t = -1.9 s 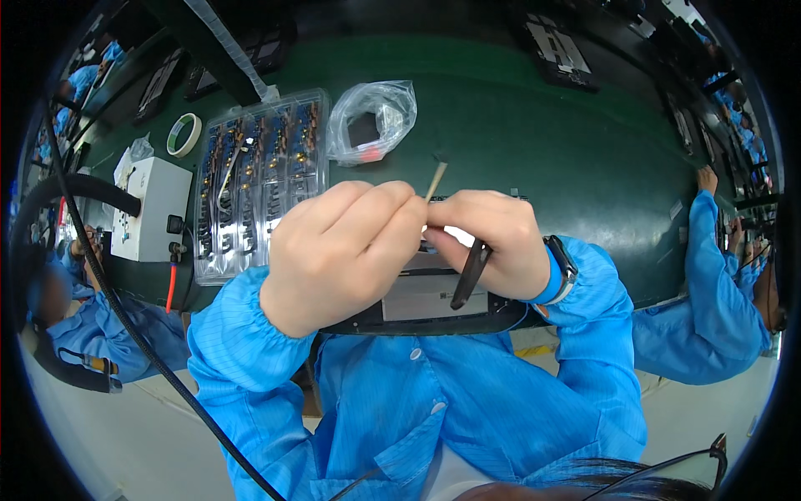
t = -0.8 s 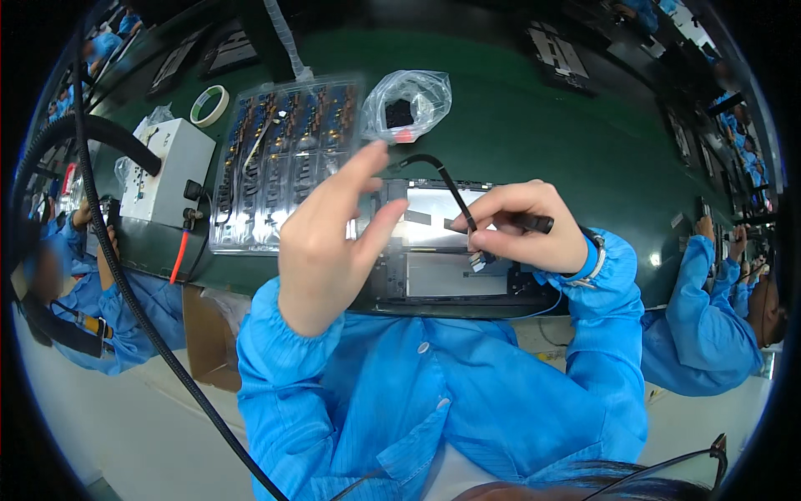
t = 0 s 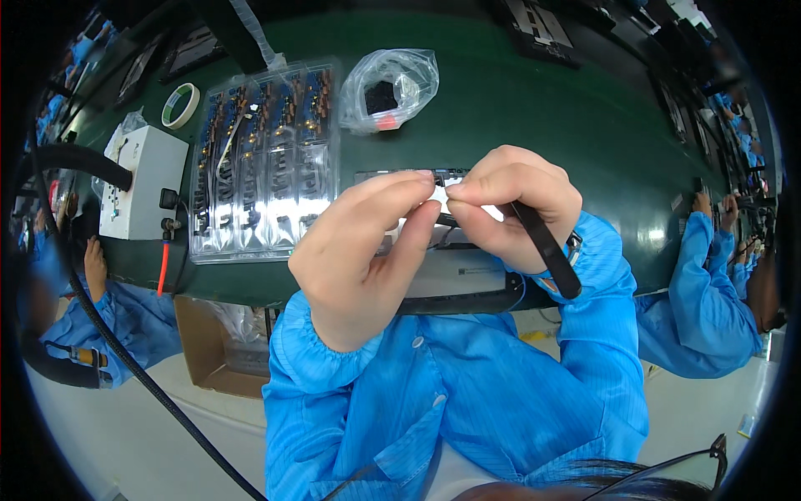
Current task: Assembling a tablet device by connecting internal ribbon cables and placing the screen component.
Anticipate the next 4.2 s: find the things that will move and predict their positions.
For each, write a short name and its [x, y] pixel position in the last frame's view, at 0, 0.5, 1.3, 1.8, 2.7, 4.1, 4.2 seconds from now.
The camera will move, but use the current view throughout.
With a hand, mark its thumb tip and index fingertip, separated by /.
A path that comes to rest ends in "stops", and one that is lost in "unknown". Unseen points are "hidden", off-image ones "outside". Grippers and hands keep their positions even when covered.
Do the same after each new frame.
black tweezers: [541, 244] [537, 255] [629, 166] [474, 217] [462, 221] [551, 205] [550, 206]
black ribbon cable: [441, 190] [436, 205] [566, 149] [466, 180] [459, 175] [494, 195] [495, 196]
left hand: [428, 208]/[418, 181] [415, 202]/[419, 180] [279, 269]/[285, 256] [355, 224]/[371, 205] [425, 187]/[469, 131] [435, 204]/[451, 190] [439, 207]/[454, 195]
right hand: [451, 210]/[452, 198] [448, 227]/[447, 212] [571, 147]/[565, 133] [476, 190]/[474, 180] [472, 196]/[468, 184] [538, 201]/[532, 179] [537, 202]/[533, 180]

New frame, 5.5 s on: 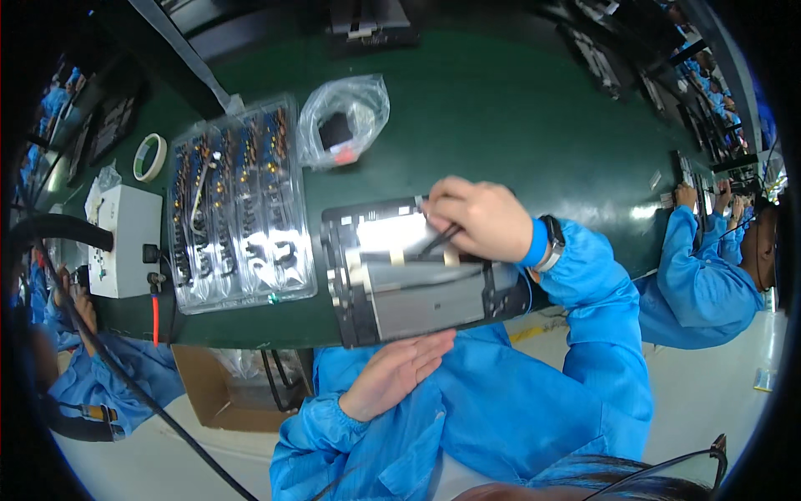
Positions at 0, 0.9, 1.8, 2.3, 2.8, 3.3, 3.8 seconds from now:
black tweezers: [441, 239] hidden hidden hidden [471, 198] [496, 349] [531, 254]
tablet with exposed metal back: [419, 269] [644, 172] [539, 94] [608, 65] [410, 271] [414, 259] [462, 183]
black ribbon cable: hidden hidden hidden hidden hidden [452, 216] [509, 146]
left hand: [415, 348]/[442, 329] [561, 249]/[638, 164] [539, 179]/[598, 150] [552, 165]/[604, 128] [489, 305]/[494, 281] [369, 366]/[365, 355] [424, 335]/[416, 265]
right hand: [438, 225]/[430, 211] [462, 50]/[459, 5] [608, 54]/[605, 21] [611, 73]/[609, 31] [477, 205]/[442, 176] [484, 327]/[462, 297] [528, 246]/[518, 203]

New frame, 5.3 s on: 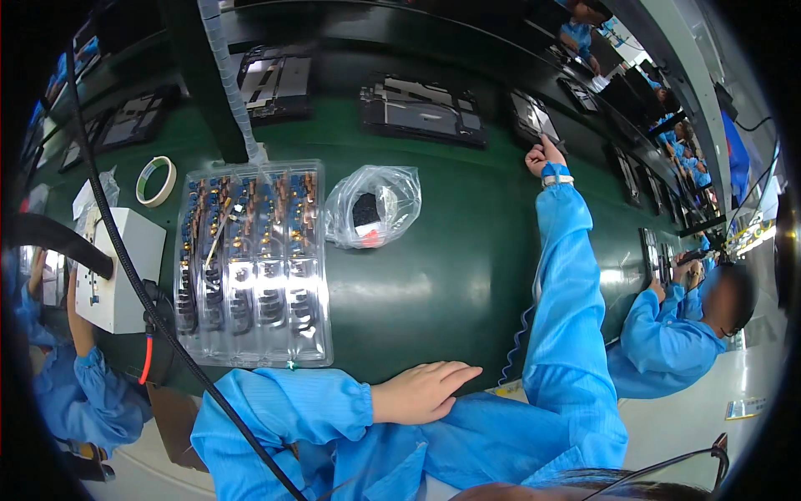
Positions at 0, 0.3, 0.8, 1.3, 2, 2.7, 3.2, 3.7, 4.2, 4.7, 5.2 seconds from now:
black tweezers: hidden hidden [553, 297] [523, 314] [401, 201] [398, 203] [458, 228] [429, 371] [160, 420] [135, 412] [547, 256]
tablet with exposed metal back: [536, 120] [528, 165] [476, 279] [425, 317] stops
tiny black component: hidden hidden hidden hidden hidden hidden [391, 232] [346, 373] [402, 328] [455, 281] [500, 239]
left hand: [452, 399]/[476, 367] [449, 399]/[475, 367] [413, 382]/[389, 324] [389, 387]/[374, 319] [378, 280]/[376, 242] [377, 282]/[378, 243] [347, 255]/[342, 208] [292, 313]/[330, 248] [149, 454]/[131, 433] [136, 446]/[120, 425] [482, 457]/[504, 443]
right hand: [541, 132]/[541, 142] [535, 194]/[539, 215] [515, 303]/[501, 301] [515, 318]/[512, 317] [381, 214]/[371, 200] [378, 216]/[370, 204] [422, 241]/[410, 221] [392, 384]/[377, 367] [155, 438]/[151, 436] [124, 428]/[123, 424] [541, 259]/[525, 234]

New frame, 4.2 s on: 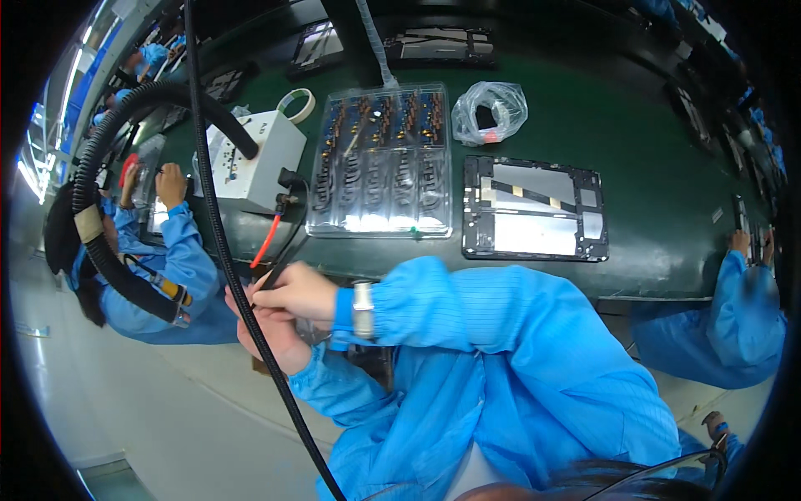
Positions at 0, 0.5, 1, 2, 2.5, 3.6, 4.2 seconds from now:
black tweezers: [267, 282] [239, 280] [619, 127] [574, 160] stops
tiny black component: [513, 160] [551, 134] [582, 114] [533, 164] stops
left hand: [237, 321]/[228, 292] [222, 331]/[214, 307] [582, 306]/[603, 287] [605, 234]/[615, 224] [599, 227]/[613, 216] unknown
right hand: [253, 297]/[250, 298] [221, 291]/[221, 290] [614, 127]/[600, 111] [557, 170]/[548, 158] stops

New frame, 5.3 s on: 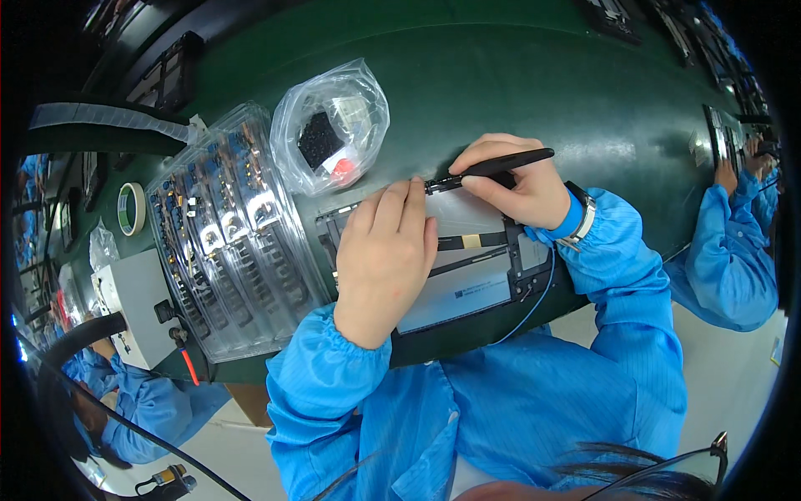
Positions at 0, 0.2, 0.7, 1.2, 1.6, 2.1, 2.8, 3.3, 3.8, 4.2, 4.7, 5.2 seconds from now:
black tweezers: [494, 165] [491, 170] [496, 144] [596, 113] [615, 161] [485, 286] [528, 271] [508, 320] [538, 213] [544, 273] [575, 218] [600, 259]
black ribbon cable: hidden hidden hidden [193, 211] [234, 223] [412, 268] [394, 165] [383, 293] [372, 165] [417, 261] [447, 207] [480, 199]
left hand: [424, 220]/[422, 181] [420, 219]/[418, 184] [419, 233]/[410, 189] [190, 213]/[178, 207] [183, 234]/[176, 240] [385, 280]/[372, 255] [387, 221]/[391, 201] [275, 356]/[263, 355] [266, 403]/[263, 403] [338, 304]/[230, 239] [434, 209]/[429, 130] [438, 203]/[448, 180]
right hand: [468, 184]/[457, 170] [466, 186]/[452, 173] [467, 166]/[456, 154] [562, 140]/[546, 138] [543, 182]/[523, 183] [433, 279]/[421, 245] [434, 221]/[420, 191] [436, 281]/[433, 262] [457, 221]/[445, 185] [467, 300]/[454, 276] [460, 219]/[459, 185] [475, 240]/[483, 199]

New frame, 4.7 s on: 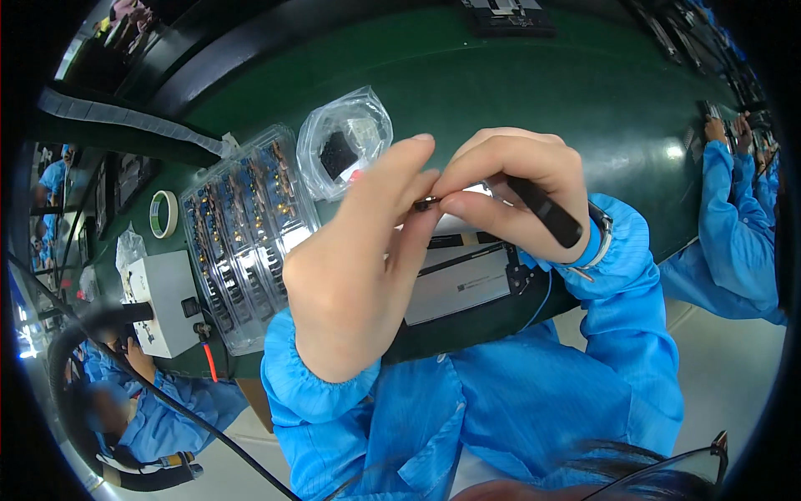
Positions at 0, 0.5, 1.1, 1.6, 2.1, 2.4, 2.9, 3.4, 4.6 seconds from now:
black tweezers: [541, 209] [563, 241] [586, 180] [553, 190] [447, 235] [454, 233] [556, 221] [569, 181] [549, 156]
black ribbon cable: [428, 202] [447, 191] [471, 225] [507, 174] [433, 191] [439, 189] [479, 193] [482, 190] [500, 189]
left hand: [426, 209]/[414, 147] [426, 203]/[426, 182] [282, 338]/[278, 330] [310, 346]/[307, 331] [402, 223]/[414, 156] [409, 224]/[434, 162] [403, 241]/[434, 178] [401, 244]/[437, 199] [446, 234]/[445, 219]
right hand: [445, 216]/[442, 188] [455, 230]/[456, 195] [503, 194]/[478, 170] [513, 178]/[511, 168] [457, 205]/[445, 196] [459, 207]/[450, 195] [532, 224]/[525, 188] [526, 182]/[522, 166] [523, 164]/[525, 145]

